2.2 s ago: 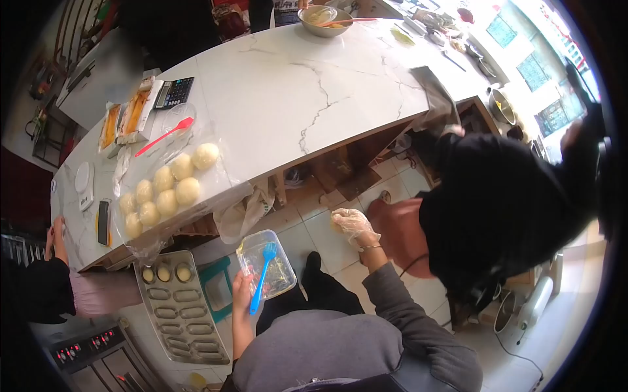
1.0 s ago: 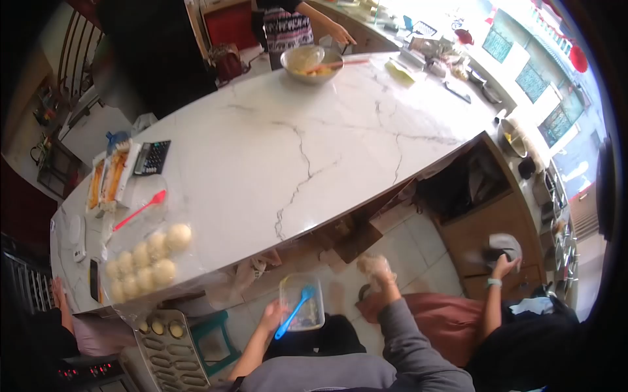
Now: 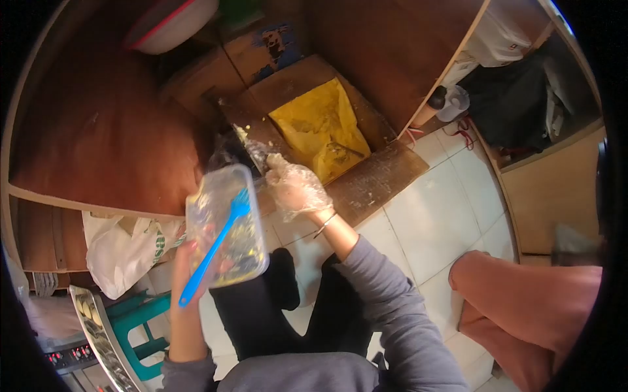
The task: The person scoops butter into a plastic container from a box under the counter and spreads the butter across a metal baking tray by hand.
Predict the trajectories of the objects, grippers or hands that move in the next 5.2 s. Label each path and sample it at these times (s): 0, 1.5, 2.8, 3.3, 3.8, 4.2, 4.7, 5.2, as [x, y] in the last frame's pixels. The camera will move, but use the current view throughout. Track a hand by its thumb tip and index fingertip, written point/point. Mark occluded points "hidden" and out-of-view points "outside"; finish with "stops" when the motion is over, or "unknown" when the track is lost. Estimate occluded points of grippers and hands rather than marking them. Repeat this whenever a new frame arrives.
clear plastic container: [227, 227] [284, 164] [284, 170] [282, 167] [281, 165] [281, 167] stops
blue silicone brush: [217, 244] [277, 179] [278, 187] [275, 183] [273, 181] [274, 182] [278, 183] [278, 186]
left hand: [190, 241]/[211, 228] [259, 177]/[266, 168] [263, 180]/[260, 170] [262, 178]/[260, 166] [265, 180]/[259, 165] stops
right hand: [275, 174]/[275, 162] [298, 139]/[298, 143] [307, 131]/[307, 133] [314, 118]/[316, 122] [287, 105]/[288, 109] [285, 110]/[286, 114] [291, 120]/[292, 125] [292, 124]/[293, 129]

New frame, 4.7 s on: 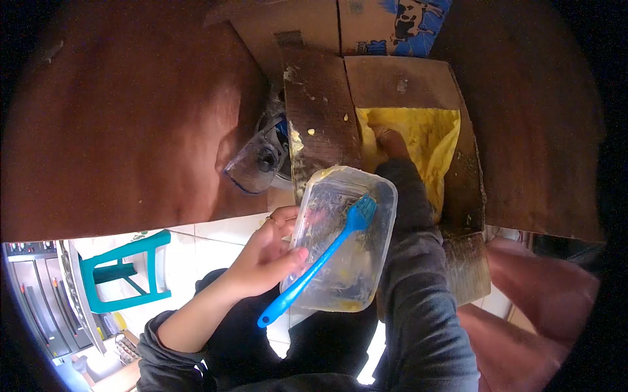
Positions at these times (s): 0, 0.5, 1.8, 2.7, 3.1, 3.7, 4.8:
clear plastic container: [341, 239] [338, 239] [341, 234] [347, 236] [348, 229] [350, 224] [351, 221]
blue silicone brush: [321, 261] [319, 259] [322, 254] [328, 255] [329, 248] [331, 244] [330, 243]
left hand: [305, 254]/[306, 212] [301, 247]/[307, 211] [307, 242]/[310, 206] [310, 244]/[311, 208] [311, 236]/[316, 203] [312, 232]/[314, 198] [311, 230]/[314, 196]
right hand: [373, 127]/[370, 132] [372, 133]/[369, 138] [368, 120]/[364, 115] [368, 105]/[367, 99] [369, 114]/[370, 105] [420, 131]/[419, 119] [405, 161]/[405, 159]

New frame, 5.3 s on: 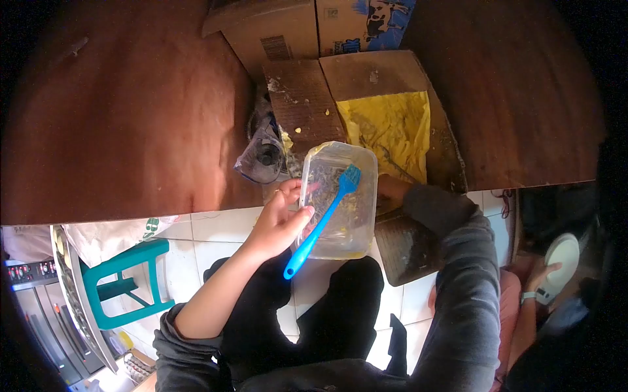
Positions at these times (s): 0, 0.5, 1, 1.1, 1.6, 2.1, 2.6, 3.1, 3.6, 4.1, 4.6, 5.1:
clear plastic container: [339, 201] [338, 199] [339, 201] [341, 210] [310, 333] hidden hidden hidden hidden hidden hidden [13, 210]
blue silicone brush: [324, 220] [326, 218] [326, 218] [328, 227] [292, 353] hidden hidden hidden hidden hidden hidden [14, 214]
lump of yellow butter: hidden hidden [416, 154] [419, 156] [283, 349] hidden hidden hidden hidden hidden hidden [13, 209]
left hand: [310, 209]/[305, 184] [311, 209]/[304, 182] [307, 211]/[303, 186] [307, 221]/[304, 193] [269, 345]/[260, 303] unknown
right hand: [360, 188]/[361, 186] [362, 172]/[361, 168] [412, 161]/[403, 151] [435, 166]/[426, 144] [307, 376]/[283, 343] unknown

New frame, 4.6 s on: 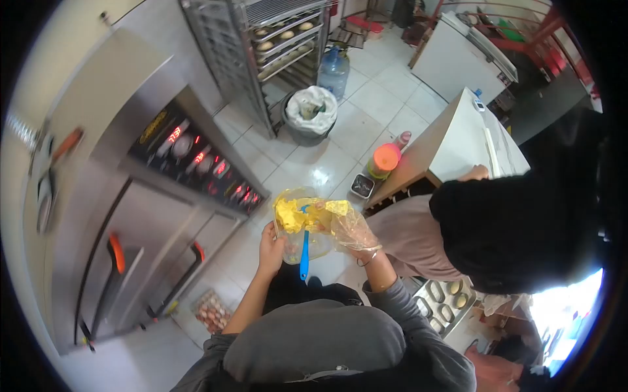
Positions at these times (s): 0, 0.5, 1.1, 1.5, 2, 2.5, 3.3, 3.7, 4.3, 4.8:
clear plastic container: [303, 226] [342, 101] [375, 35] [414, 26] [448, 12] [465, 17] [465, 20] stops
blue silicone brush: [305, 243] [343, 106] [378, 37] [415, 27] [448, 12] [465, 16] [465, 20] stops
lump of yellow butter: [289, 215] [336, 91] [372, 28] [411, 21] [445, 8] [465, 15] [465, 18] stops
left hand: [282, 237]/[276, 220] [326, 100]/[326, 95] [367, 30]/[367, 32] [406, 20]/[406, 22] [443, 7]/[442, 9] [460, 11]/[461, 13] [461, 15]/[461, 16] [458, 17]/[457, 18] [483, 28]/[484, 27] [486, 30]/[486, 31]
right hand: [324, 225]/[323, 207] [410, 74]/[389, 67] [443, 22]/[434, 14] [473, 21]/[468, 25] [490, 30]/[487, 27] [486, 27]/[486, 28] [480, 23]/[478, 24] [478, 37]/[477, 39] [490, 36]/[488, 35] [491, 29]/[490, 29]

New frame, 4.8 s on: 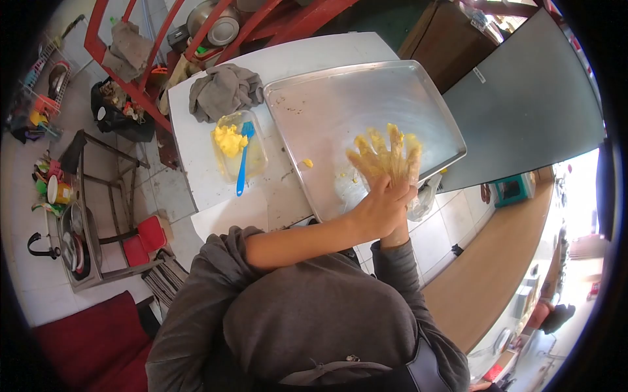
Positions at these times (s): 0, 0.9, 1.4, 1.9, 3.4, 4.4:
left hand: [403, 210]/[401, 204] [310, 195]/[298, 180] [322, 178]/[314, 165] [319, 163]/[310, 155] [406, 147]/[402, 143] [222, 181]/[207, 173]
right hand: [412, 155]/[395, 137] [306, 175]/[301, 166] [343, 187]/[337, 174] [349, 183]/[343, 165] [398, 87]/[380, 76] [226, 133]/[225, 131]

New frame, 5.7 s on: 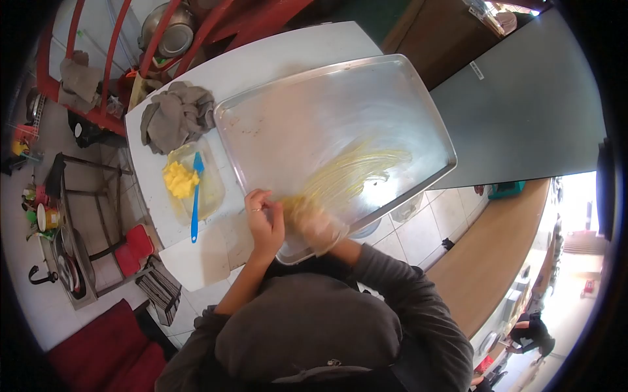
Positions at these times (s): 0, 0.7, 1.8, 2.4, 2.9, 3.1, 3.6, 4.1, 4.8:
flat metal baking tray: [332, 150] [339, 146] [339, 146] [337, 142] [337, 140] [336, 141] [336, 143] [337, 143] [334, 137]
left hand: [277, 204]/[270, 193] [424, 205]/[420, 172] [313, 212]/[304, 186] [265, 189]/[244, 175] [259, 190]/[242, 177] [257, 191]/[243, 178] [257, 190]/[245, 177] [253, 188]/[243, 178] [258, 188]/[245, 176]
right hand: [329, 180]/[332, 175] [347, 98]/[346, 95] [362, 133]/[361, 124] [313, 175]/[313, 157] [310, 178]/[311, 160] [331, 148]/[331, 130] [333, 194]/[332, 181] [315, 197]/[314, 178] [387, 141]/[396, 131]

